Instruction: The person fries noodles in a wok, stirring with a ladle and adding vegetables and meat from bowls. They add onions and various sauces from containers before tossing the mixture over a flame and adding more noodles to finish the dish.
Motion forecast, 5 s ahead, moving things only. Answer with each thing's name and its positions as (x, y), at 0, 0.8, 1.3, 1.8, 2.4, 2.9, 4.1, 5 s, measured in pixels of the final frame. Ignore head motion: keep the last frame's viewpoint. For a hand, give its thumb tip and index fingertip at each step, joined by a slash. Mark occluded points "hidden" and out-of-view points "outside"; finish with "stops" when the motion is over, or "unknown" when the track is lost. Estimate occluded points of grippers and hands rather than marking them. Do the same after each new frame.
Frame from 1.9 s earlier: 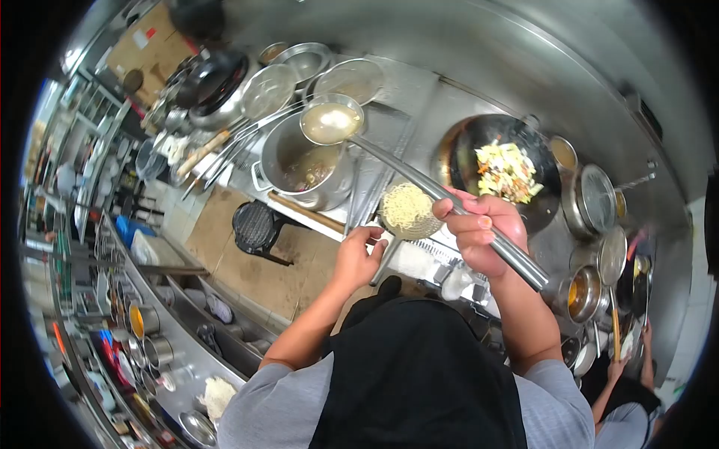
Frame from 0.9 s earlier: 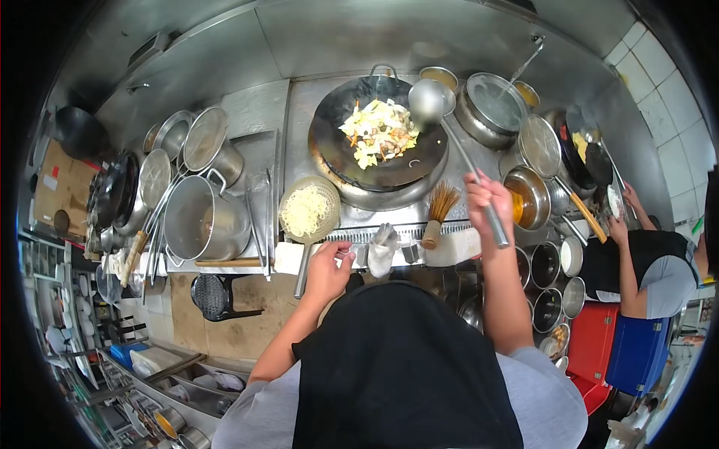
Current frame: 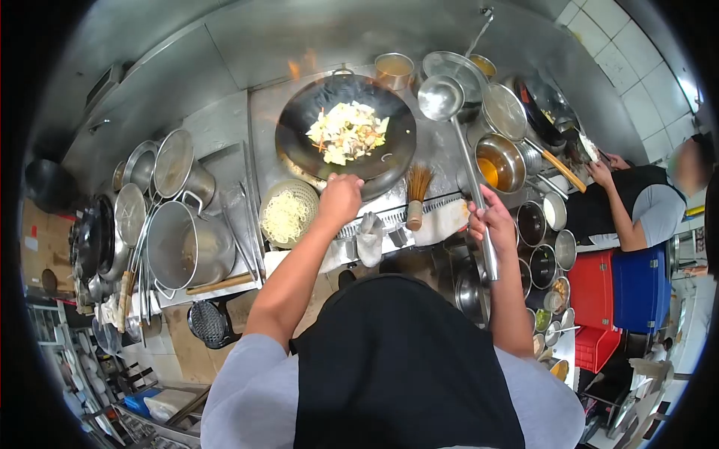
long steel ladle: (462, 140) (477, 170) (558, 276) (548, 269) (572, 254) (408, 157) (574, 349) (560, 305)
dark sauce bottle: hidden hidden hidden hidden hidden hidden (557, 293) (538, 256)
left hand: (359, 183)/(357, 187) (410, 227)/(410, 194) (512, 271)/(522, 253) (521, 256)/(525, 235) (497, 252)/(501, 233) (369, 208)/(361, 174) (550, 298)/(559, 298) (534, 268)/(540, 253)
right hand: (480, 213)/(479, 185) (460, 280)/(474, 243) (524, 328)/(541, 311) (528, 318)/(536, 300) (548, 328)/(560, 305) (415, 219)/(421, 186) (538, 396)/(548, 381) (530, 350)/(543, 335)

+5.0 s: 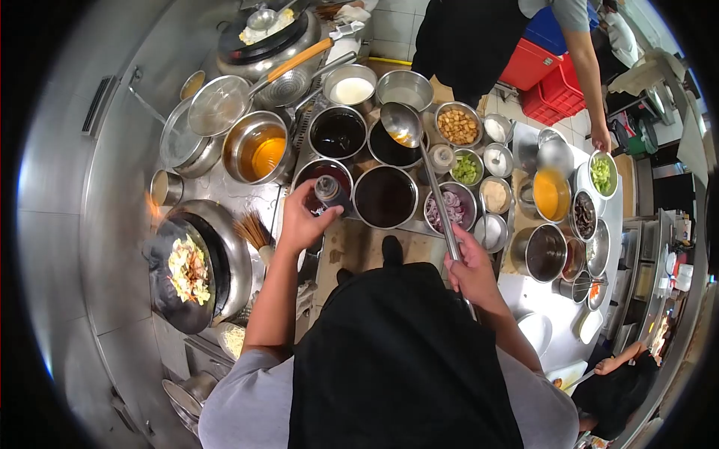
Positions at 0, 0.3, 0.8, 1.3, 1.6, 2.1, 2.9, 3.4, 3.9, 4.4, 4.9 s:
long steel ladle: (431, 176) (424, 187) (425, 197) (413, 202) (300, 222) (176, 309) (175, 335) (173, 337) (189, 283) (292, 224) (528, 184)
dark sauce bottle: (330, 194) (320, 220) (302, 237) (272, 256) (231, 281) (201, 325) (204, 333) (194, 332) (220, 340) (285, 251) (444, 127)
left hand: (339, 210)/(330, 186) (326, 235)/(319, 210) (308, 254)/(299, 228) (279, 272)/(267, 248) (239, 294)/(227, 275) (203, 331)/(201, 326) (197, 333)/(202, 331) (182, 330)/(190, 327) (223, 346)/(212, 336) (297, 263)/(286, 244) (448, 137)/(439, 118)
right hand: (449, 264)/(452, 225) (440, 266)/(444, 229) (446, 281)/(449, 240) (443, 290)/(444, 247) (374, 315)/(362, 266) (234, 341)/(209, 315) (217, 362)/(205, 335) (216, 362)/(202, 336) (239, 302)/(217, 287) (379, 326)/(356, 278) (526, 297)/(524, 257)

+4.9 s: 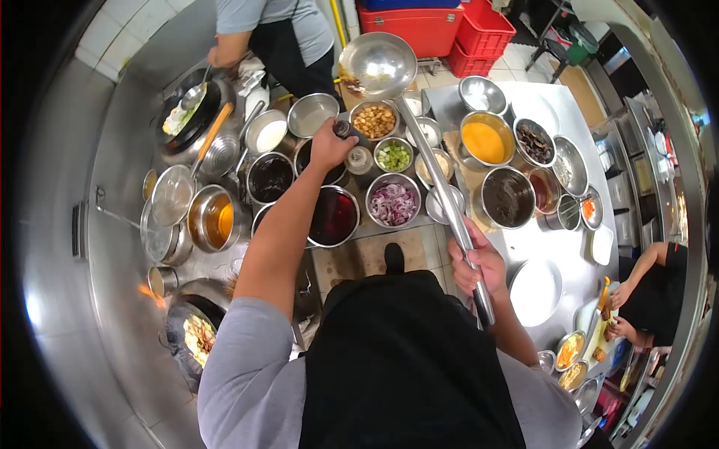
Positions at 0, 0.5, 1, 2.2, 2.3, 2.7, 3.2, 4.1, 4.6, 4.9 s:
long steel ladle: (421, 144) (427, 148) (356, 127) (349, 222) (348, 223) (344, 216) (359, 178) (340, 138) (335, 134) (336, 134)
small metal spoon: hidden hidden (431, 201) (447, 180) (440, 178) (435, 180) (452, 157) (422, 125) (419, 110) (420, 108)
left hand: (354, 138)/(340, 125) (358, 123)/(350, 109) (339, 163)/(353, 143) (307, 255)/(326, 245) (303, 256)/(325, 244) (300, 250)/(324, 238) (316, 214)/(342, 204) (316, 167)/(331, 157) (316, 163)/(330, 154) (323, 158)/(337, 150)
right hand: (474, 253)/(456, 215) (458, 232)/(446, 199) (433, 183)/(439, 176) (454, 195)/(453, 190) (447, 189)/(446, 185) (447, 187)/(445, 185) (463, 171)/(462, 168) (447, 136)/(444, 134) (424, 114)/(422, 113) (435, 111)/(432, 110)

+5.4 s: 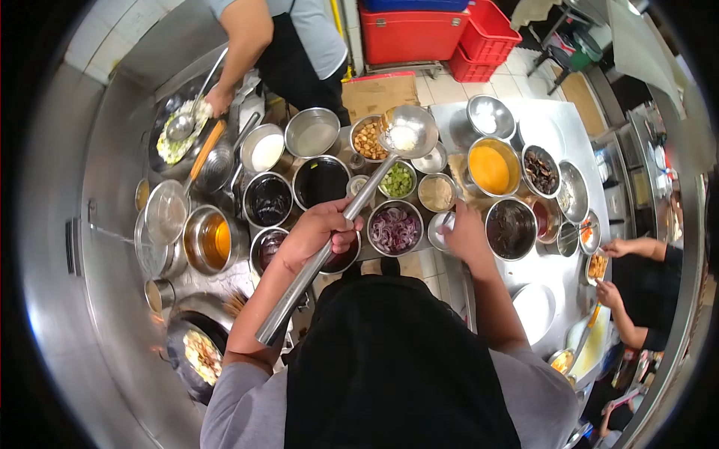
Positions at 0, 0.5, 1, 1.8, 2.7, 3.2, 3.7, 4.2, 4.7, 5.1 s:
long steel ladle: (368, 189) (215, 269) (181, 368) (196, 371) (206, 356) (217, 386) (220, 379) (199, 356) (188, 345) (215, 381)
black wok with vegetables: (197, 356) (197, 356) (203, 378) (200, 407) (196, 388) (202, 393) (201, 394) (199, 380) stops
left hand: (350, 227)/(365, 211) (258, 290)/(251, 254) (242, 381)/(235, 386) (273, 415)/(262, 415) (232, 391)/(228, 391) (230, 390)/(236, 391) (231, 396)/(236, 395) (231, 385)/(236, 385) stops
right hand: (447, 220)/(451, 208) (297, 349)/(281, 325) (238, 382)/(220, 365) (226, 367)/(214, 358) (251, 345)/(227, 343) (243, 367)/(222, 373) (260, 365)/(234, 364) (235, 352)/(213, 352) (218, 340)/(202, 336) (222, 361)/(222, 364)

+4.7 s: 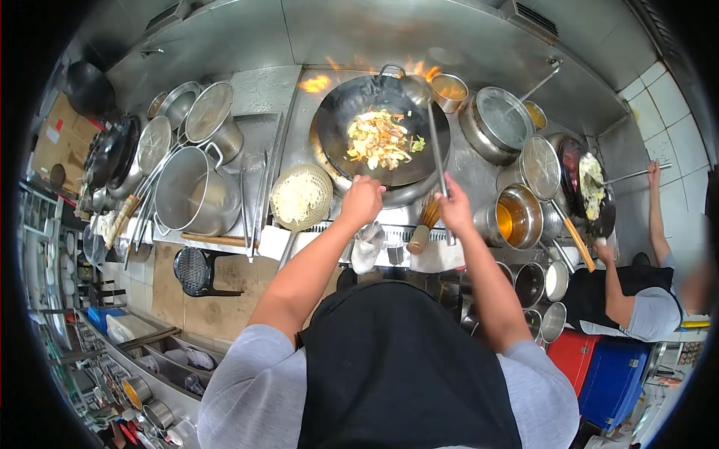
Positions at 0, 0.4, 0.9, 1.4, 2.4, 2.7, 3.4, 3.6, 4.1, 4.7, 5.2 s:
long steel ladle: (436, 146) (403, 177) (408, 174) (415, 163) (407, 191) (421, 185) (427, 152) (452, 170) (441, 167) (442, 168) (440, 185)
perforated steel skimmer: (301, 200) (301, 200) (301, 200) (301, 200) (272, 161) (307, 113) (341, 75) (313, 98) (299, 203) stops
portion of yellow noodles: (295, 198) (295, 198) (295, 198) (295, 198) (264, 158) (295, 105) (384, 133) stops
left hand: (382, 189)/(377, 192) (382, 188)/(376, 191) (382, 189)/(378, 192) (379, 198)/(372, 181) (276, 251)/(275, 244) (296, 204)/(287, 191) (323, 151)/(306, 133) (297, 189)/(282, 171) (302, 265)/(303, 261) (382, 191)/(379, 181) (385, 192)/(377, 194)
right hand: (436, 195)/(444, 173) (441, 217)/(430, 208) (436, 244)/(438, 217) (431, 242)/(434, 217) (456, 284)/(449, 253) (434, 252)/(435, 224) (441, 204)/(435, 187) (457, 234)/(464, 204) (474, 249)/(471, 221) (433, 226)/(446, 200) (459, 274)/(465, 241)

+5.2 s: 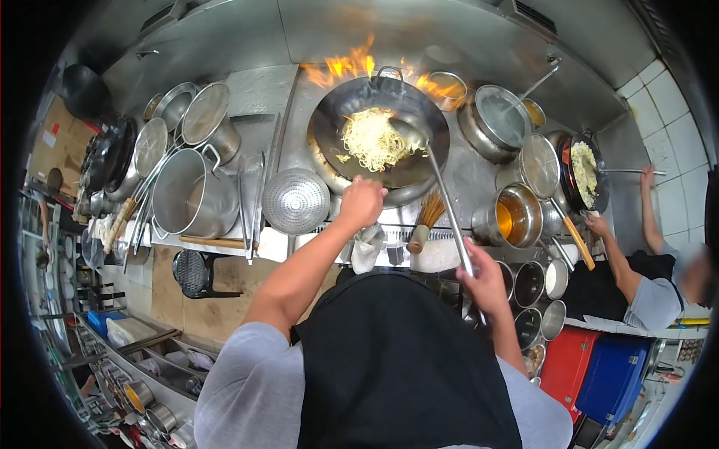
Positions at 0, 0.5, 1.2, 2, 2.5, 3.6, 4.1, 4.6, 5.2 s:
long steel ladle: (440, 185) (396, 198) (451, 196) (437, 196) (456, 180) (416, 181) (460, 184) (459, 184) (411, 181)
perforated steel skimmer: (297, 203) (297, 203) (297, 203) (295, 204) (285, 161) (374, 128) (370, 127) (378, 126) (371, 127)
left hand: (384, 192)/(376, 194) (374, 217)/(381, 185) (369, 216)/(378, 187) (306, 240)/(282, 222) (275, 244)/(279, 245) (330, 166)/(320, 167) (328, 163)/(319, 163) (333, 160)/(326, 159) (328, 160)/(319, 160)
right hand: (460, 275)/(465, 241) (430, 272)/(427, 242) (511, 278)/(502, 242) (482, 293)/(481, 262) (458, 267)/(468, 239) (429, 245)/(433, 219) (508, 263)/(493, 241) (465, 263)/(473, 235) (427, 241)/(428, 222)

